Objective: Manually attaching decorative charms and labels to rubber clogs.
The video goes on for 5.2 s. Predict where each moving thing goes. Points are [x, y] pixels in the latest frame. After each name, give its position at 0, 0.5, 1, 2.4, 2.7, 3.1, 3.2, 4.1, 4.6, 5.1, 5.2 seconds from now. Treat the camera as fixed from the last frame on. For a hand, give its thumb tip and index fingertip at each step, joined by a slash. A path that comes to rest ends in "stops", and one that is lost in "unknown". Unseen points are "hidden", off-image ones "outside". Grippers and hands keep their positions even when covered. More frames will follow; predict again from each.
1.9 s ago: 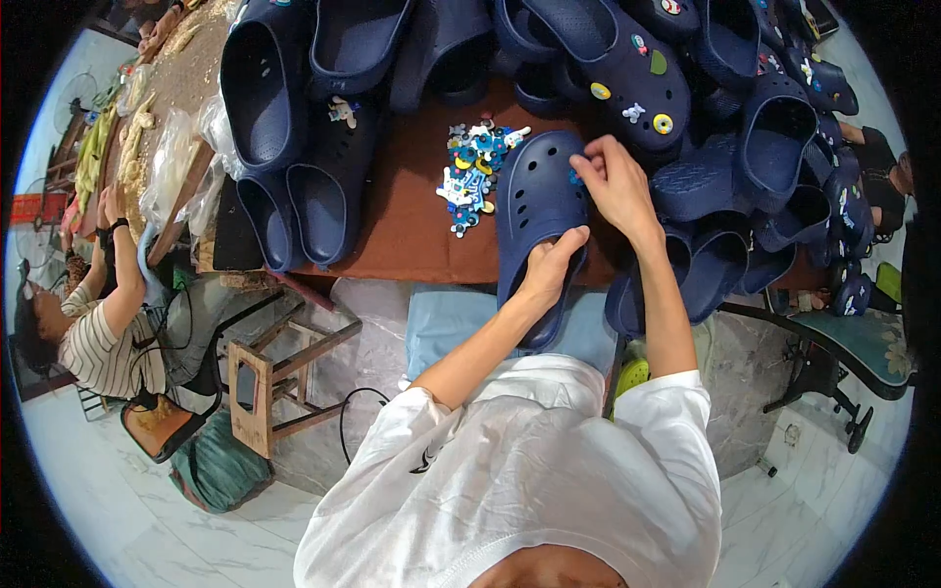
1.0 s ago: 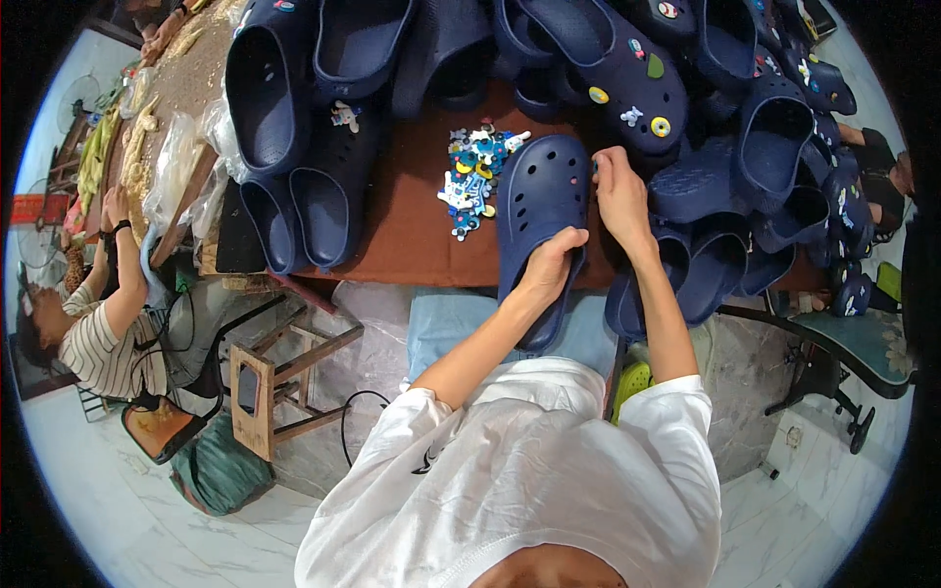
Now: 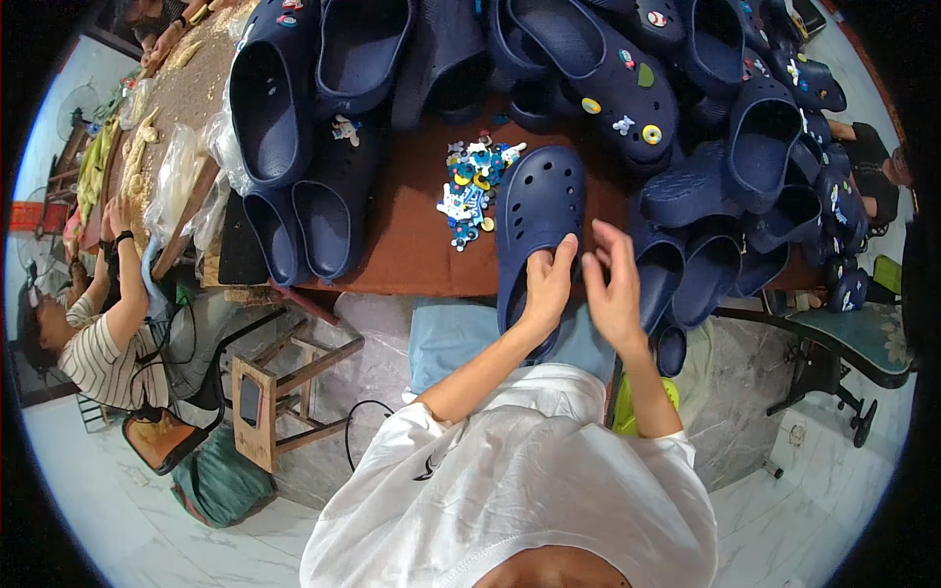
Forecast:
navy rubber clog: [538, 243] [534, 237] [712, 291] [781, 290] [734, 330] [672, 403] [664, 389] [670, 394] [678, 401] stops
navy rubber clog: [765, 140] [765, 140] [765, 140] [765, 140] [765, 140] [765, 140] [765, 140] [765, 140] [795, 157] [555, 237] [528, 249]
left hand: [568, 238]/[566, 270] [538, 285]/[544, 298] [652, 395]/[674, 386] [607, 296]/[625, 292] [611, 300]/[630, 292] [603, 291]/[621, 282] [595, 294]/[614, 285] [540, 277]/[553, 264] [538, 282]/[554, 266] [485, 266]/[494, 252] [478, 268]/[478, 247]
right hand: [588, 256]/[597, 223] [541, 340]/[579, 285] [666, 344]/[685, 331] [770, 317]/[769, 316] [730, 363]/[729, 367] [655, 412]/[658, 419] [651, 408]/[656, 413] [756, 185]/[783, 184] [769, 221]/[789, 205] [587, 337]/[608, 284] [563, 343]/[581, 291]

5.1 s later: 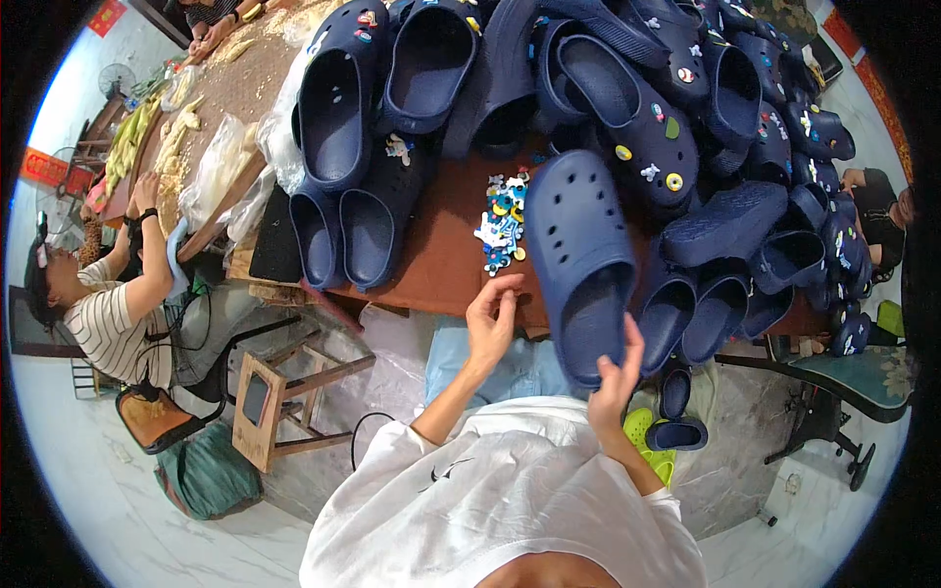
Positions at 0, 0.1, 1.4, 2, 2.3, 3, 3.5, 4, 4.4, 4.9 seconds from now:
navy rubber clog: [582, 268] [557, 277] [562, 264] [561, 271] [567, 273] [567, 273] [567, 273] [564, 264] [559, 275] [547, 291]
blue flower charm: hidden hidden hidden hidden hidden [574, 206] [591, 211] [591, 211] [594, 223] [600, 249]
left hand: [514, 291]/[522, 279] [508, 292]/[508, 273] [552, 281]/[530, 242] [527, 204]/[531, 186] [531, 206]/[533, 194] [567, 215]/[565, 203] [580, 284]/[585, 275] [588, 262]/[590, 254] [575, 267]/[579, 259] [574, 300]/[569, 282]
right hand: [603, 363]/[625, 316] [580, 367]/[600, 321] [596, 276]/[600, 236] [565, 215]/[567, 195] [550, 193]/[555, 186] [583, 195]/[577, 197] [593, 212]/[593, 208] [592, 212]/[592, 207] [595, 222]/[595, 217] [604, 249]/[603, 241]

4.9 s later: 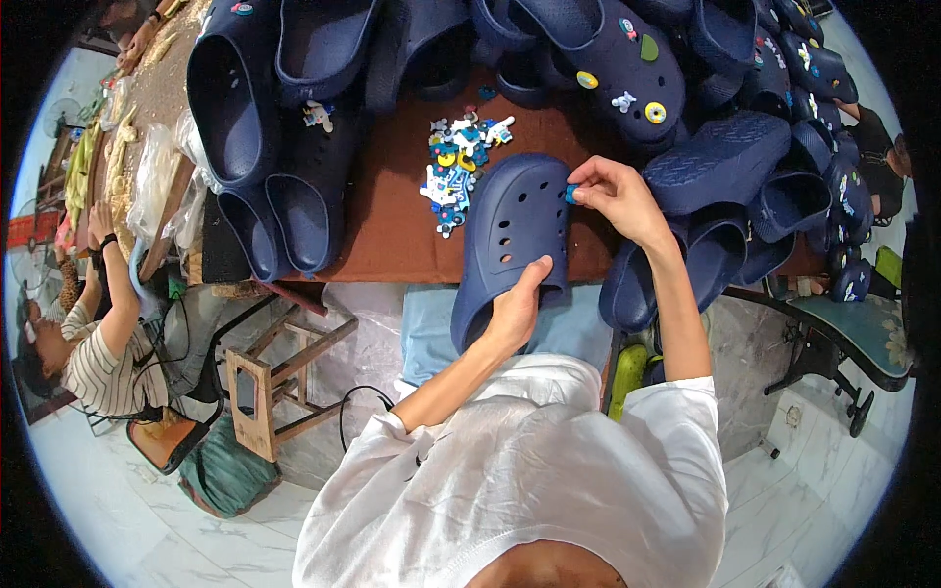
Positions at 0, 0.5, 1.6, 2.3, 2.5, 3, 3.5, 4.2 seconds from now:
navy rubber clog: [512, 250] [506, 250] [509, 266] [513, 258] [511, 260] [500, 268] stops
blue flower charm: [570, 194] [577, 203] [572, 225] [568, 215] [572, 219] [573, 225] [569, 232] [572, 236]
left hand: [544, 258]/[537, 235] [548, 267]/[531, 244] [534, 285]/[526, 254] [536, 275]/[528, 247] [537, 280]/[529, 252] [551, 301]/[538, 281] [541, 305]/[528, 289] [545, 315]/[529, 292]
right hand: [575, 195]/[573, 185] [582, 203]/[581, 197] [573, 230]/[575, 181] [569, 215]/[573, 173] [577, 218]/[581, 178] [580, 226]/[584, 216] [573, 235]/[578, 229] [576, 237]/[578, 241]

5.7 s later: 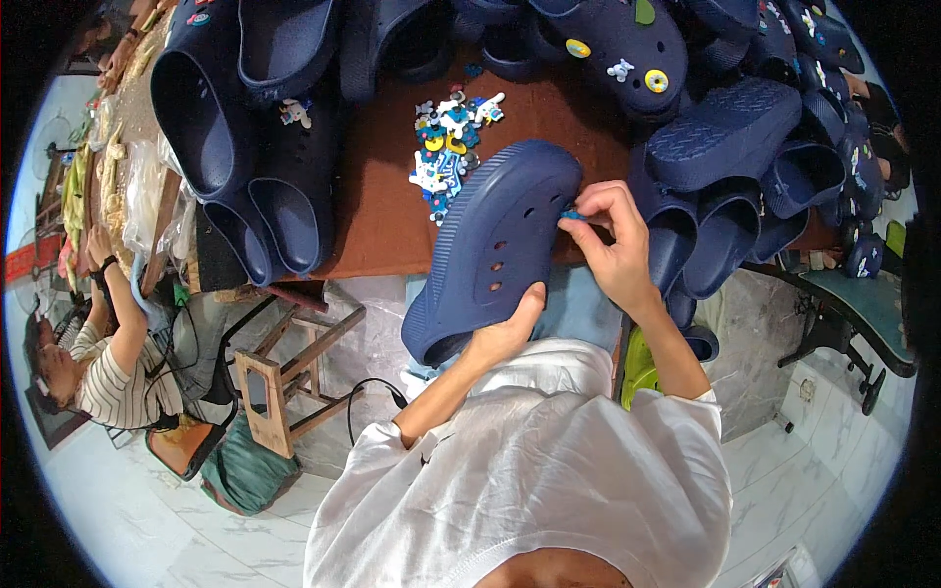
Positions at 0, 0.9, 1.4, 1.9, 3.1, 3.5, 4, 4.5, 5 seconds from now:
navy rubber clog: [493, 251] [492, 261] [493, 271] [508, 264] [511, 266] [530, 231] [525, 231] [512, 213] [516, 219]
blue flower charm: [473, 69] [473, 69] [473, 69] [473, 69] [473, 69] [473, 69] [473, 69] [473, 69] [497, 93]
blue flower charm: [572, 216] [566, 214] [571, 226] [566, 213] [580, 205] [569, 164] [542, 148] [528, 133] [528, 132]
left hand: [538, 288]/[528, 265] [547, 297]/[532, 277] [543, 313]/[535, 297] [544, 296]/[536, 271] [568, 299]/[552, 275] [567, 233]/[563, 208] [555, 232]/[558, 216] [548, 216]/[549, 195] [551, 224]/[552, 225]
right hand: [563, 223]/[578, 201] [577, 220]/[579, 207] [570, 236]/[567, 169] [570, 217]/[565, 165] [578, 215]/[587, 203] [573, 187]/[578, 155] [548, 157]/[554, 130] [537, 144]/[537, 123] [495, 85]/[477, 68]

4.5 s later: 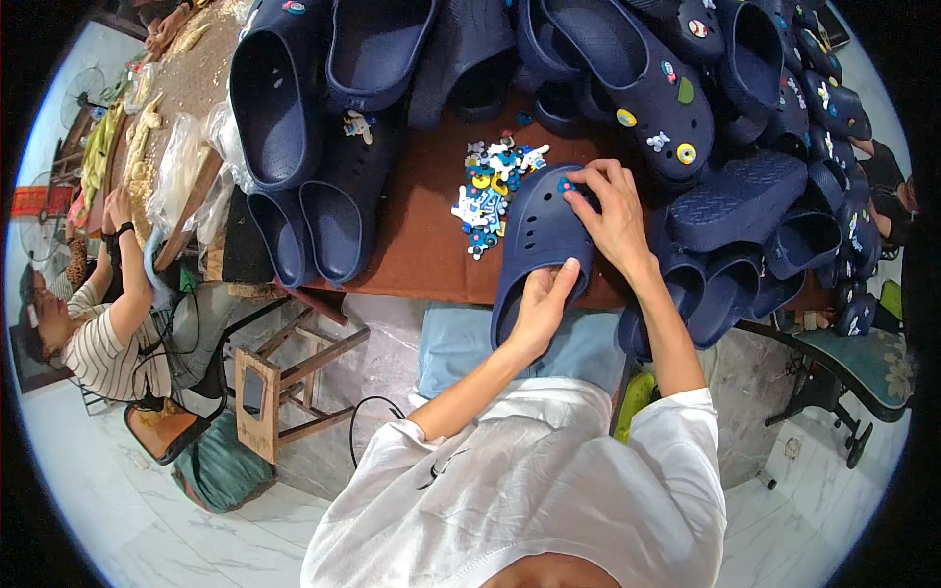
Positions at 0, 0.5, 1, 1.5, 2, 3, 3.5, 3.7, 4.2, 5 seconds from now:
blue flower charm: [523, 118] [543, 144] [564, 174] [584, 206] [596, 242] [592, 242] [591, 238] stops
small white figure charm: hidden hidden hidden hidden hidden hidden hidden hidden [468, 242] [576, 258]
left hand: [576, 263]/[576, 245] [576, 271]/[575, 272] [577, 257]/[582, 251] [574, 254]/[580, 275] [577, 265]/[583, 256] [577, 262]/[585, 257] [515, 300]/[517, 288] [477, 260]/[470, 245] [464, 249]/[462, 238] [568, 251]/[564, 247]
right hand: [573, 197]/[576, 178] [539, 137]/[525, 118] [527, 129]/[526, 122] [589, 196]/[588, 196] [597, 240]/[599, 236] [597, 249]/[596, 239] [589, 267]/[593, 256] [574, 283]/[576, 272] [577, 277]/[577, 269] [581, 263]/[581, 245]

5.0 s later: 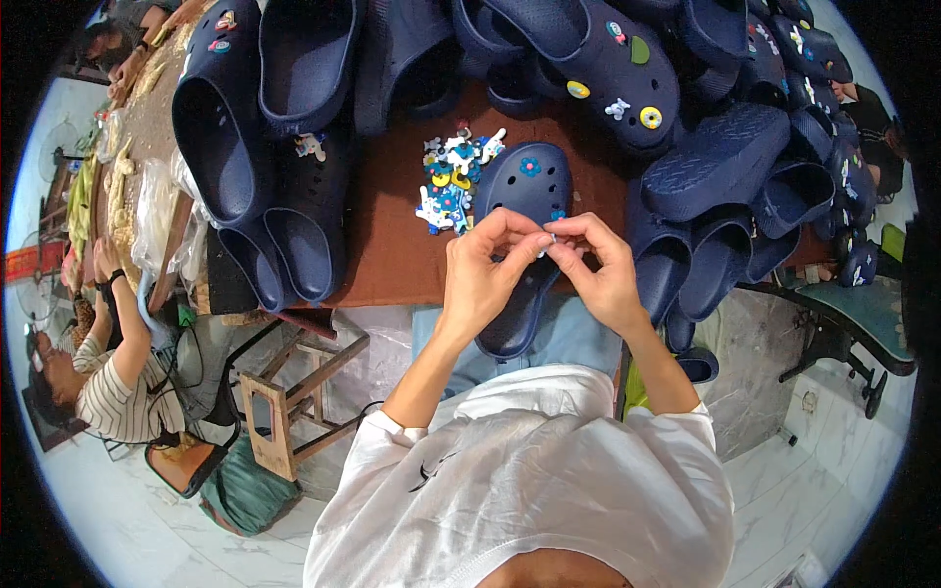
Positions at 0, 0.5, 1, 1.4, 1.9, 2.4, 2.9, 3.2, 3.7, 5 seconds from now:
blue flower charm: [557, 216] [563, 222] [563, 223] [561, 221] [562, 220] [561, 219] [563, 224] [562, 235] [566, 259] [573, 228]
blue flower charm: [529, 166] [534, 167] [534, 168] [528, 169] [530, 169] [525, 168] [528, 170] [533, 176] [553, 193] [550, 173]
small white figure charm: [547, 244] [558, 188] [556, 189] [551, 190] [551, 190] [549, 188] [551, 192] [554, 202] [563, 222] [565, 194]
left hand: [538, 238]/[534, 234] [565, 261]/[557, 237] [567, 261]/[558, 238] [567, 259]/[559, 238] [565, 263]/[560, 244] [542, 255]/[544, 236] [546, 237]/[550, 220] [546, 248]/[546, 227] [548, 271]/[546, 244] [545, 246]/[554, 229]
right hand: [553, 249]/[551, 230] [564, 185]/[561, 179] [560, 185]/[565, 175] [554, 183]/[564, 157] [553, 181]/[552, 144] [555, 185]/[556, 150] [552, 192]/[557, 149] [555, 203]/[554, 150] [564, 221]/[574, 163] [570, 200]/[571, 191]

